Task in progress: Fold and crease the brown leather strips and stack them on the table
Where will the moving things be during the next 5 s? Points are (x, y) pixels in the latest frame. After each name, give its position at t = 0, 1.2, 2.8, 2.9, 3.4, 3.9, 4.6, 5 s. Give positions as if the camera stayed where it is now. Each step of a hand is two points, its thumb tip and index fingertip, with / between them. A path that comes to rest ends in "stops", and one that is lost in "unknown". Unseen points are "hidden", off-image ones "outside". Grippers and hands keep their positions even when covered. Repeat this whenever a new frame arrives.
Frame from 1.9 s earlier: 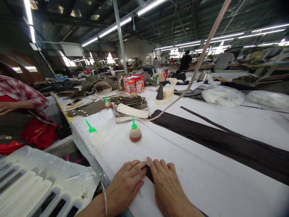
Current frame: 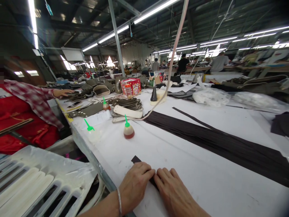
dark brown leather strip: (156, 184) (186, 214) outside outside outside outside outside outside
left hand: (147, 175)/(157, 171) (146, 183)/(160, 180) (171, 214)/(189, 206) (165, 204)/(182, 197) (184, 208)/(199, 207) (192, 216)/(209, 216) outside outside
right hand: (161, 183)/(154, 179) outside/(183, 207) unknown

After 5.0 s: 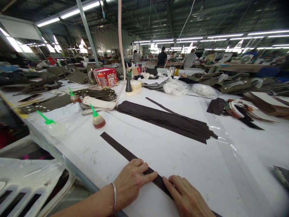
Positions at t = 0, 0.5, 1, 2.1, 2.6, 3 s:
dark brown leather strip: (153, 175) (157, 179) (158, 179) (152, 178) (158, 181) (164, 186)
left hand: (146, 179)/(159, 174) (148, 179)/(160, 175) (154, 185)/(170, 183) (184, 209)/(201, 210) (179, 207)/(209, 215) (187, 210)/outside
right hand: (177, 191)/(163, 180) (184, 202)/(171, 186) unknown

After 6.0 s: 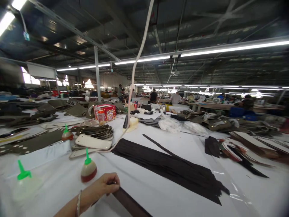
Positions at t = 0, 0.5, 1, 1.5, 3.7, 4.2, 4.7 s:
dark brown leather strip: (142, 212) (159, 159) (158, 158) hidden hidden hidden hidden
dark brown leather strip: (170, 152) (170, 152) (170, 152) (171, 153) (164, 188) (160, 186) (156, 160)
left hand: (120, 187)/(119, 188) (134, 146)/(132, 146) (140, 150)/(142, 145) (142, 155)/(144, 149) (158, 177)/(159, 159) (170, 191)/(176, 196) (134, 145)/(134, 147)

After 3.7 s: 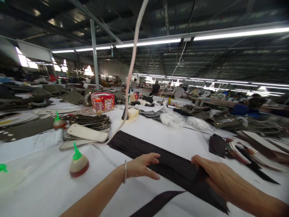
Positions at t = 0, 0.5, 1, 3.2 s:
dark brown leather strip: (166, 195) (163, 198) (157, 158) hidden
left hand: (161, 184)/(162, 159) (176, 207)/(182, 211) (133, 140)/(133, 141) outside

